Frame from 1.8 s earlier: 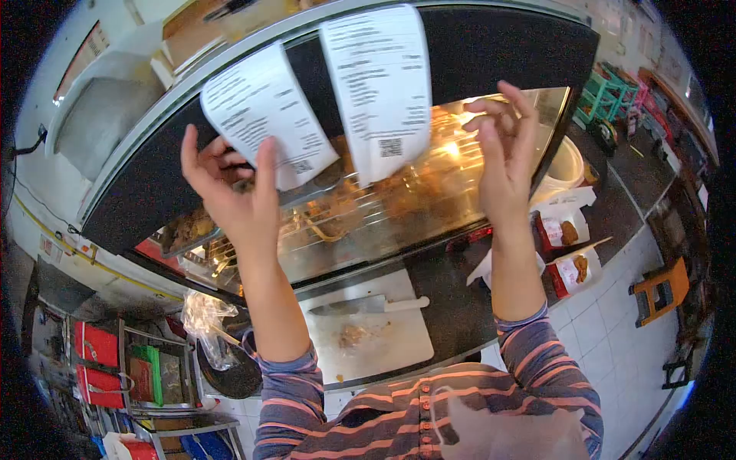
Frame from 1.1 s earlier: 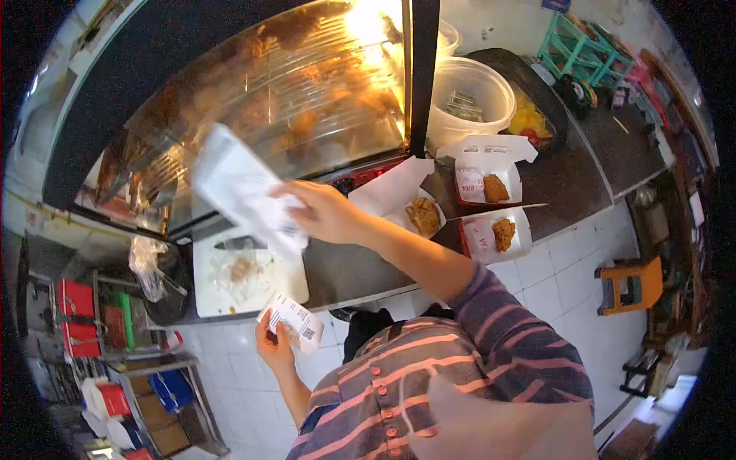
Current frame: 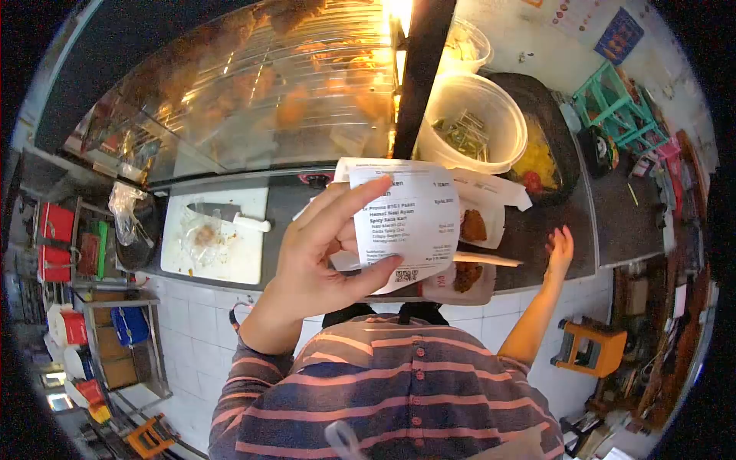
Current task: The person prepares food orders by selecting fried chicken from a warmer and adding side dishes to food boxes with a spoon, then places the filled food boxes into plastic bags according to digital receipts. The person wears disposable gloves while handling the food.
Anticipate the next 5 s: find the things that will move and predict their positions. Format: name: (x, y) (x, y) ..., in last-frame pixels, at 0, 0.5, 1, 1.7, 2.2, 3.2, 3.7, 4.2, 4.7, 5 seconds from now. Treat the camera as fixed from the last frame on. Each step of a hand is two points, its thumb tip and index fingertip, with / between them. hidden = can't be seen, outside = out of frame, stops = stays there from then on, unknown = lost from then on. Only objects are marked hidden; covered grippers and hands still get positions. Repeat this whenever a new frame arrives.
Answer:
short paper receipt: (405, 228) (553, 261) (518, 281) (424, 351) (439, 307) (508, 223) (494, 199) (370, 255) (420, 197) (330, 251)
black mesh food cover: (538, 132) (543, 143) (566, 100) (553, 64) (544, 57) stops
left hand: (389, 262)/(384, 181) (544, 287)/(547, 239) (516, 299)/(499, 271) (428, 358)/(387, 350) (447, 320)/(412, 294) (319, 393)/(312, 361) (307, 379)/(309, 361) (306, 343)/(307, 322) (289, 364)/(296, 332) (245, 323)/(253, 307)
right hand: (557, 234)/(563, 226) (562, 189)/(551, 193) (619, 123)/(611, 115) (573, 69)/(565, 61) (559, 191)/(553, 178) (520, 211)/(523, 191) (509, 195)/(512, 180) (391, 270)/(379, 244) (435, 205)/(434, 177) (340, 267)/(345, 221)

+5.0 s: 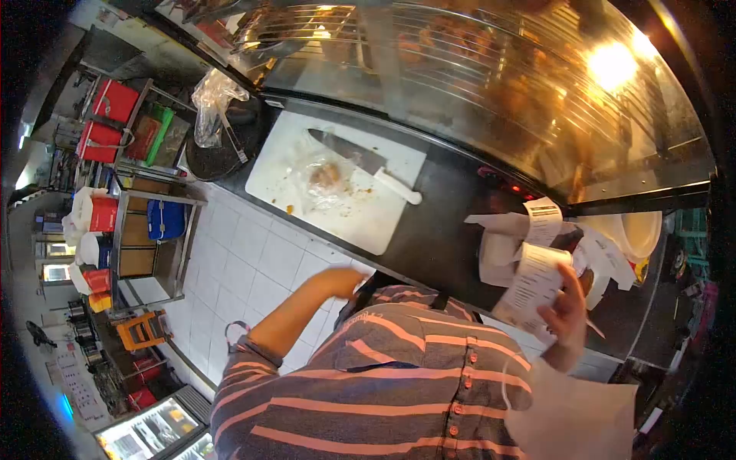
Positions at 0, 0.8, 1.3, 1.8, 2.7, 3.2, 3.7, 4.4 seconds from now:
short paper receipt: (532, 290) (449, 236) (427, 209) (480, 290) (608, 296) (620, 214) (525, 137) (429, 85)
sliding glass warmer door: (529, 98) (529, 98) (529, 98) (529, 98) (529, 98) (509, 62) (362, 32) (284, 28)
left hand: (357, 300)/(369, 282) (335, 180)/(345, 178) (410, 226)/(426, 218) (443, 300)/(456, 299) (592, 299)/(601, 286) (598, 207)/(618, 210) (499, 147)/(507, 142) (407, 115)/(410, 105)
right hand: (540, 312)/(556, 268) (446, 286)/(499, 202) (503, 243)/(496, 227) (493, 227)/(478, 203) (653, 350)/(663, 304) (603, 296)/(603, 297) (580, 287)/(586, 280) (583, 290)/(586, 278)

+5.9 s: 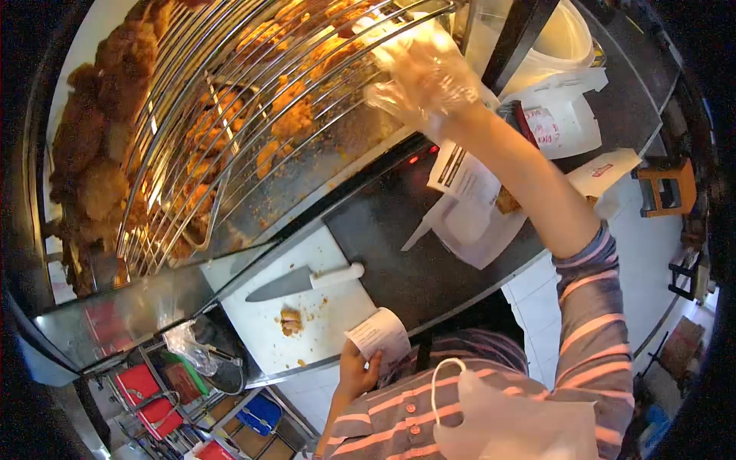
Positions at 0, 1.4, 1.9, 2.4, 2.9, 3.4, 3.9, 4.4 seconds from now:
short paper receipt: (379, 337) (400, 336) (392, 344) (385, 343) (381, 329) (389, 322) (377, 312) (365, 322)
fried chicken piece: hidden hidden hidden (333, 143) (360, 175) (392, 97) (431, 84) (431, 84)
left hand: (377, 351)/(376, 336) (397, 346)/(397, 335) (388, 351)/(387, 342) (381, 350)/(380, 340) (380, 339)/(380, 329) (388, 336)/(387, 322) (377, 335)/(377, 324) (364, 337)/(365, 329)
right hand: (387, 91)/(391, 60) (378, 78)/(331, 74) (384, 114)/(346, 118) (362, 118)/(361, 102) (403, 138)/(396, 108) (393, 52)/(399, 30) (275, 73)/(279, 54) (289, 79)/(294, 61)

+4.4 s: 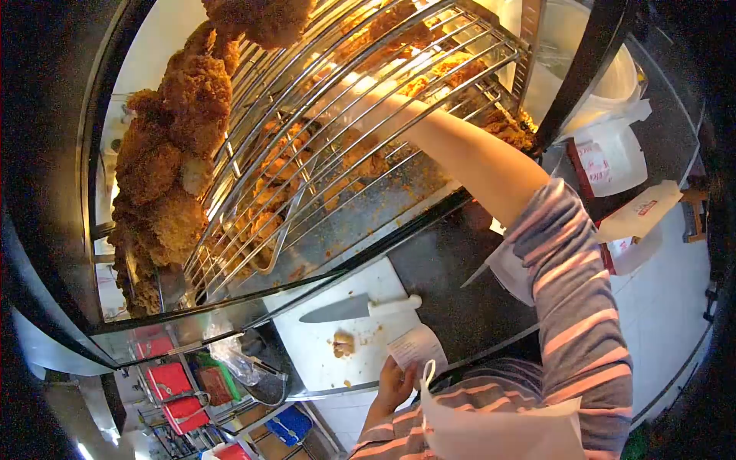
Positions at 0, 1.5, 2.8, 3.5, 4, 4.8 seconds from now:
short paper receipt: (417, 351) (418, 349) (455, 348) (446, 355) (436, 360) (514, 329)
left hand: (415, 365)/(417, 358) (413, 362)/(413, 352) (451, 362)/(453, 349) (442, 368)/(445, 357) (432, 371)/(434, 360) (510, 342)/(510, 331)
right hand: (358, 116)/(361, 98) (379, 143)/(385, 131) (413, 116)/(407, 89) (480, 148)/(477, 121) (462, 101)/(453, 86) unknown

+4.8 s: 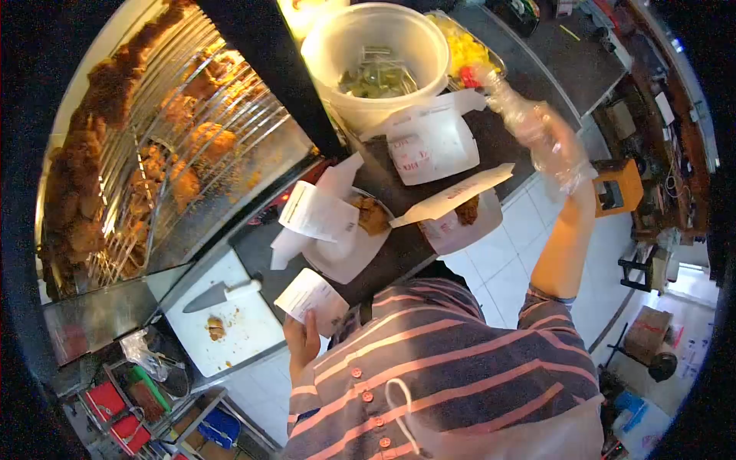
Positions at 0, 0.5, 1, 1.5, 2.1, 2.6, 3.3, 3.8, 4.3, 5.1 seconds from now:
short paper receipt: (313, 301) (349, 287) (366, 276) (359, 271) (290, 334) (283, 347) (268, 377) (257, 354) (249, 347) (231, 335)
fried chicken piece: (467, 210) (472, 210) (477, 210) hidden hidden (238, 243) (206, 98) (189, 166) (252, 179) (263, 131)
left hand: (309, 312)/(311, 303) (349, 301)/(349, 292) (369, 291)/(367, 278) (358, 292)/(357, 290) (295, 348)/(292, 339) (286, 359)/(285, 351) (268, 384)/(268, 374) (257, 364)/(258, 354) (248, 357)/(251, 347) (218, 344)/(226, 331)
right hand: (521, 128)/(521, 116) (489, 241)/(484, 217) (462, 203)/(463, 189) (428, 197)/(423, 178) (415, 210)/(407, 184) (252, 259)/(232, 209) (200, 90)/(215, 67) (200, 155)/(202, 122) (257, 158)/(247, 147) (249, 134)/(254, 119)

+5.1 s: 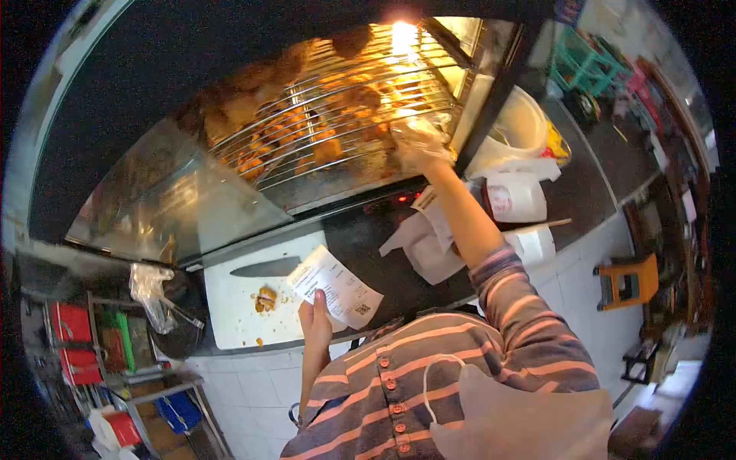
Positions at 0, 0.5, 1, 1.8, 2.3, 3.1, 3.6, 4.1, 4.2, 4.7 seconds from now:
short paper receipt: (335, 287) (393, 246) (560, 206) (550, 177) stops
long paper receipt: (432, 212) (432, 212) (432, 212) (432, 212) (432, 212) (432, 212) (479, 270) (595, 225) (601, 214) (612, 177)
open food box with rice and chicken: (430, 251) (430, 251) (430, 251) (430, 251) (430, 251) (430, 257) (488, 302) (595, 252) (600, 236) (608, 196)
left hand: (317, 291)/(327, 284) (393, 260)/(388, 247) (559, 203)/(547, 152) (549, 192)/(546, 170) (514, 256)/(509, 252) (397, 273)/(393, 278) (450, 295)/(445, 298) (570, 239)/(564, 244) (578, 225)/(572, 229) (610, 242)/(601, 228)
right hand: (400, 135)/(405, 127) (446, 197)/(443, 181) (593, 256)/(599, 247) (590, 238)/(587, 233) (542, 249)/(542, 245) (558, 274)/(555, 265) (556, 320)/(555, 309) (589, 321)/(589, 313) (595, 316)/(594, 309) (625, 253)/(605, 253)

